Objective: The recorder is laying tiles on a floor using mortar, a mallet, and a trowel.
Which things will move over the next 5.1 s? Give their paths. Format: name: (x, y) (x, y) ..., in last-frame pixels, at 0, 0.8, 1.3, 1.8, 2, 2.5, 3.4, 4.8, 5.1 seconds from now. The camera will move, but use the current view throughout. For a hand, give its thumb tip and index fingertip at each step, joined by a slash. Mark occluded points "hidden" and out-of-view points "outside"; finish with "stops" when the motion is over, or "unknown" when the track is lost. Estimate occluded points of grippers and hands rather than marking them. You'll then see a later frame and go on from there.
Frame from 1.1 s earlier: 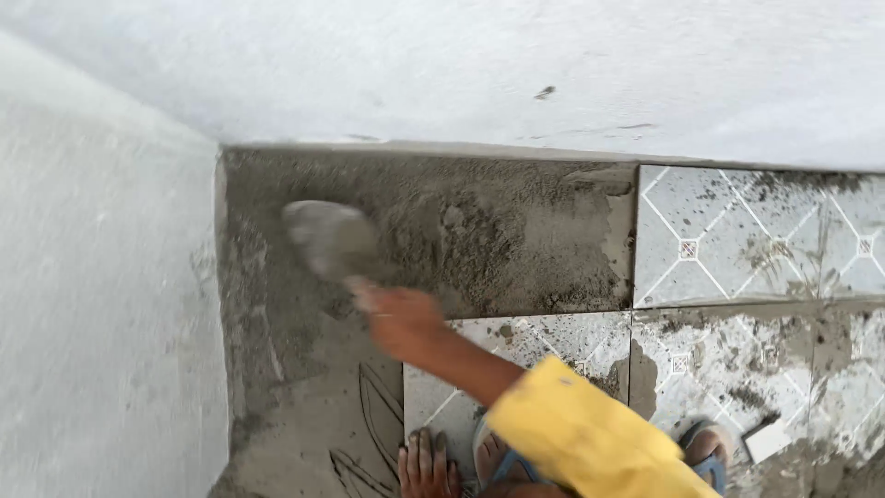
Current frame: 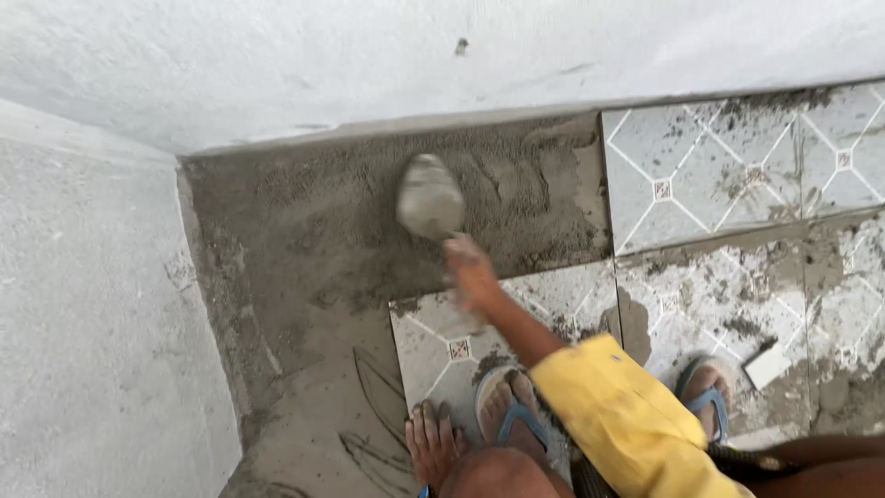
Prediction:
metal trowel with rounded blade: (433, 203) (544, 211) (458, 188) (449, 222) (308, 230) (335, 229) (406, 221) (279, 329) (279, 363)
right hand: (451, 245)/(449, 241) (547, 250)/(540, 249) (466, 231)/(463, 233) (455, 257)/(453, 260) (335, 272)/(342, 258) (377, 269)/(369, 251) (446, 272)/(439, 259) (327, 340)/(319, 313) (333, 383)/(326, 356)

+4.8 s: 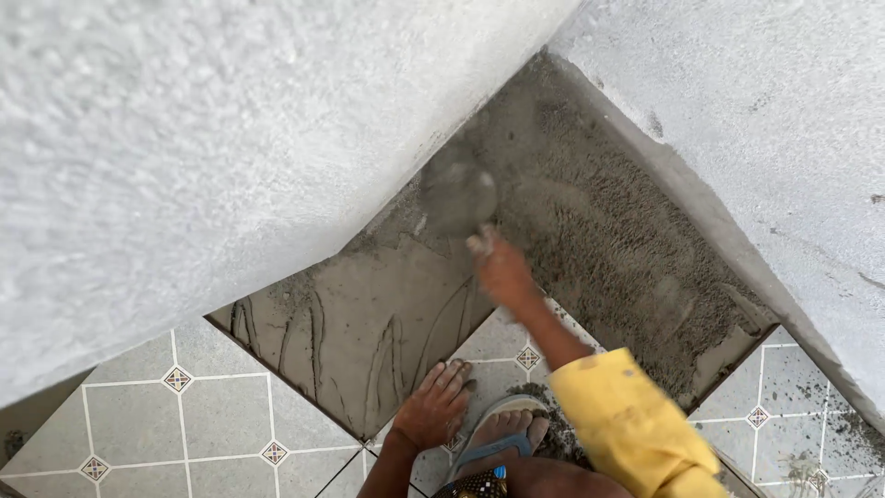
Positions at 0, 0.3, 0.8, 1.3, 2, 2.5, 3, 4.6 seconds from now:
metal trowel with rounded blade: (460, 198) (430, 216) (623, 399) (478, 281) (542, 218) (584, 176) (605, 173) (668, 351)
left hand: (461, 418)/(468, 386) (457, 412)/(459, 387) (467, 406)/(473, 375) (472, 405)/(479, 376) (480, 412)/(487, 385) (457, 400)/(460, 374) (448, 398)/(453, 375) (431, 397)/(435, 373)
right hand: (482, 244)/(490, 221) (447, 271)/(453, 250) (668, 473)/(657, 428) (526, 339)/(516, 302) (553, 272)/(546, 271) (575, 222)/(574, 208) (586, 222)/(596, 206) (628, 382)/(629, 368)

